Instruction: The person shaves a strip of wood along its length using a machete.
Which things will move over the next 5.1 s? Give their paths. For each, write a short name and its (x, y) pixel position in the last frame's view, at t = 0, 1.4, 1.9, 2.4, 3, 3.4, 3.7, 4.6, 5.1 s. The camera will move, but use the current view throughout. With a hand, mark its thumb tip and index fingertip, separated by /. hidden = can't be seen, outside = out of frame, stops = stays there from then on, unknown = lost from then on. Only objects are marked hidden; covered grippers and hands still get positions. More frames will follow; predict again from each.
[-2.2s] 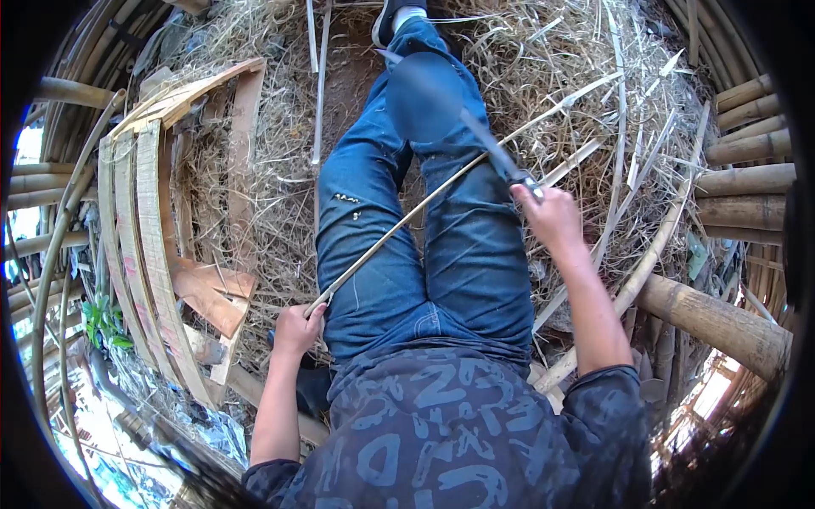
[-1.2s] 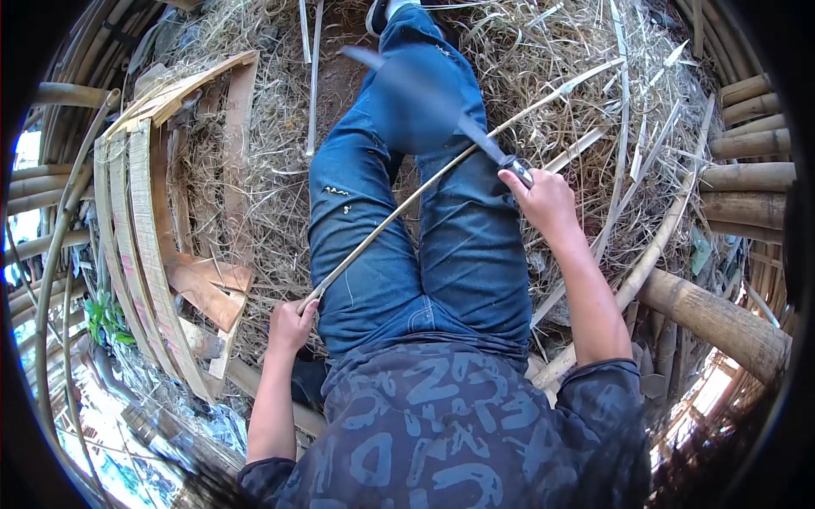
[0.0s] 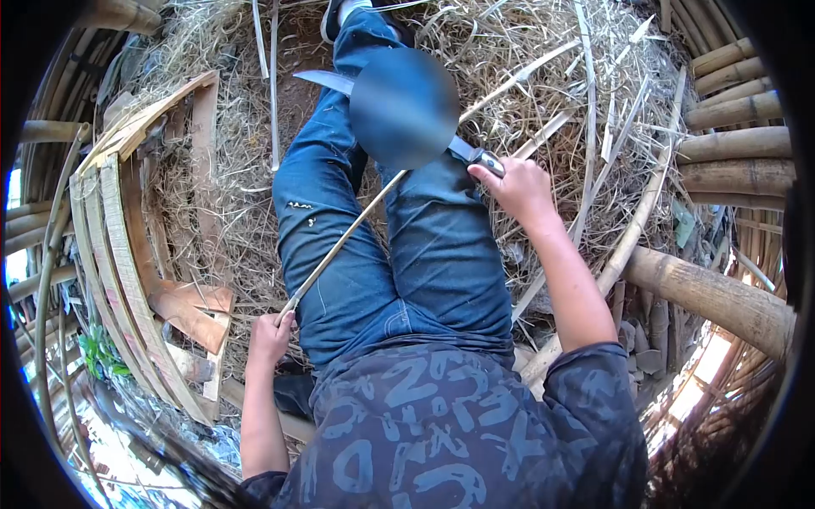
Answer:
machete with black handle: (410, 122) (421, 121) (486, 87) (421, 151) (404, 159) (441, 139) (443, 132) (458, 114) (445, 119)
long thin wood strip: (405, 173) (407, 174) (397, 175) (404, 167) (415, 196) (416, 194) (417, 196) (422, 191) (422, 188)
left hand: (293, 311)/(287, 330) (296, 312)/(287, 331) (288, 307)/(282, 329) (289, 306)/(279, 324) (309, 309)/(300, 323) (312, 309)/(299, 324) stops
right hand: (472, 167)/(501, 177) (490, 165)/(519, 174) (511, 153)/(524, 185) (456, 192)/(485, 202) (475, 215)/(504, 219) (498, 199)/(527, 206) (497, 193)/(525, 200) (503, 179)/(531, 193) (500, 183)/(531, 193)

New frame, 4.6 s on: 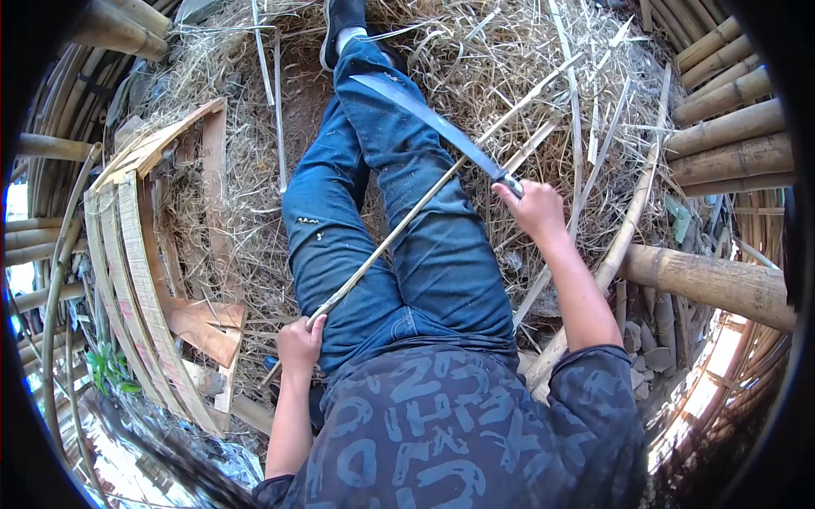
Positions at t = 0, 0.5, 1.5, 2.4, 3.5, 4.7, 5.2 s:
machete with black handle: (448, 131) (436, 136) (485, 114) (483, 103) (517, 102) (549, 98) (383, 177)
right hand: (493, 187)/(521, 200) (490, 191)/(521, 199) (524, 167)/(545, 186) (526, 157)/(546, 180) (555, 154)/(575, 172) (575, 169)/(586, 188) (446, 232)/(470, 221)

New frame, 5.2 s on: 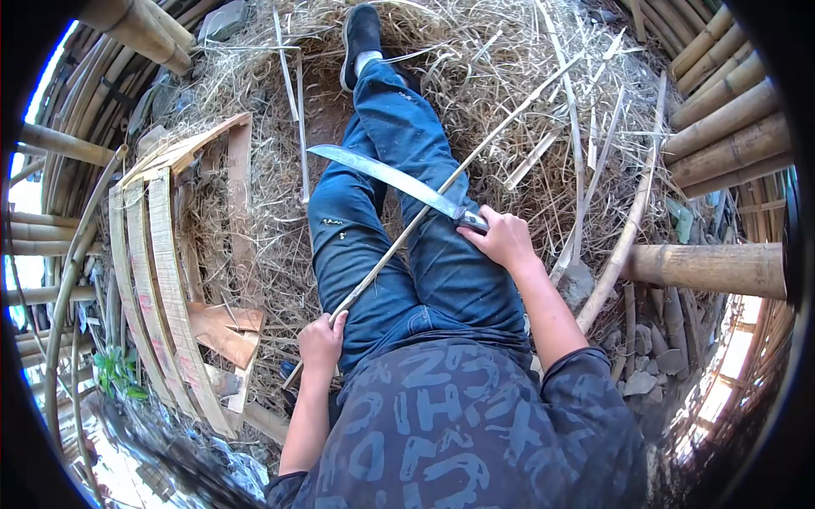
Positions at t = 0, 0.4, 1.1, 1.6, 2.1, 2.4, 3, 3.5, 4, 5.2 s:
left hand: (345, 312)/(330, 328) (348, 314)/(335, 323) (352, 309)/(331, 329) (203, 331)/(186, 280) unknown
right hand: (460, 230)/(481, 221) (463, 233)/(482, 231) (449, 243)/(482, 234) (450, 233)/(478, 234) (450, 232)/(474, 229) (454, 233)/(481, 233) stops

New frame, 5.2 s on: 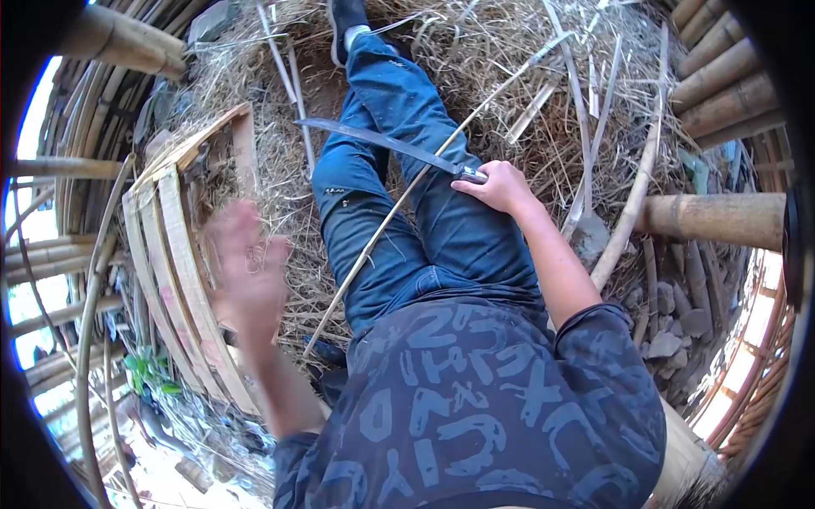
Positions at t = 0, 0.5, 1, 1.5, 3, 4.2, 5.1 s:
machete with black handle: (397, 146) (396, 146) (442, 101) (444, 100) (503, 66) (494, 73) (425, 119)
long thin wood strip: (418, 178) (420, 177) (426, 173) (422, 178) (427, 175) (424, 177) (406, 192)
left hand: (272, 236)/(244, 202) (357, 271)/(344, 284) stops
right hand: (455, 188)/(482, 188) (452, 182)/(484, 185) (483, 148)/(507, 165) (484, 144)/(506, 159) (527, 114)/(545, 142) (536, 122)/(557, 141) (464, 171)/(488, 184)

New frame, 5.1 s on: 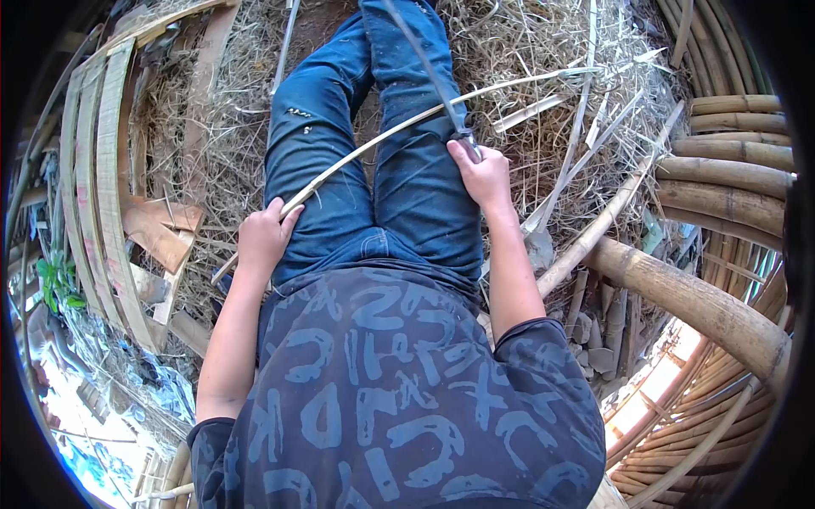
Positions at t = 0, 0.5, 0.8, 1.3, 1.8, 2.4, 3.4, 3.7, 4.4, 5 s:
machete with black handle: (433, 74) (383, 110) (430, 97) (480, 96) (475, 93) (437, 80) (426, 92) (451, 102) (436, 99) (420, 90)
long thin wood strip: (376, 141) (382, 166) (366, 169) (355, 132) (381, 136) (400, 145) (397, 173) (400, 179) (391, 164) (373, 153)
left hand: (300, 208)/(278, 217) (324, 222)/(304, 234) (301, 223)/(275, 240) (270, 201)/(238, 214) (277, 219)/(245, 233) (278, 244)/(250, 262) (302, 255)/(275, 276) (286, 276)/(260, 295) (274, 263)/(256, 283) (236, 263)/(216, 287)
right hand: (453, 143)/(468, 164) (435, 171)/(463, 180) (455, 153)/(476, 176) (482, 141)/(489, 176) (479, 138)/(483, 174) (469, 152)/(480, 176) (460, 176)/(468, 198) (477, 173)/(485, 195) (467, 176)/(478, 193) (471, 165)/(480, 183)

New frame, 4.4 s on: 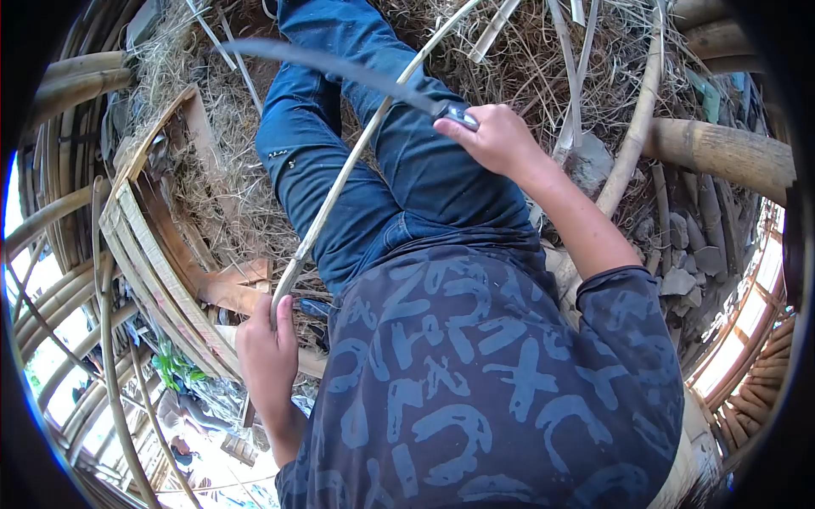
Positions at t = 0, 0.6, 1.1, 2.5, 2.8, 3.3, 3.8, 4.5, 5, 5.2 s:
machete with black handle: (363, 76) (342, 80) (352, 62) (321, 99) (390, 43) (381, 45) (371, 45) (367, 80) (402, 30) outside
long thin wood strip: (352, 162) (324, 165) (330, 160) (329, 162) (347, 167) (355, 158) (350, 163) (347, 158) (331, 151) (341, 146)
left hand: (283, 296)/(281, 315) (247, 310)/(246, 331) (245, 318)/(244, 342) (243, 323)/(243, 343) (272, 313)/(266, 332) (274, 307)/(271, 327) (272, 308)/(270, 329) (255, 326)/(252, 346) (233, 330)/(233, 350) (247, 323)/(246, 341)
right hand: (435, 129)/(471, 137) (430, 117)/(465, 126) (437, 110)/(470, 118) (414, 138)/(449, 134) (454, 104)/(483, 119) (451, 108)/(483, 116) (445, 102)/(476, 112) (454, 107)/(487, 103) (481, 79)/(508, 91) (507, 52)/(530, 83)

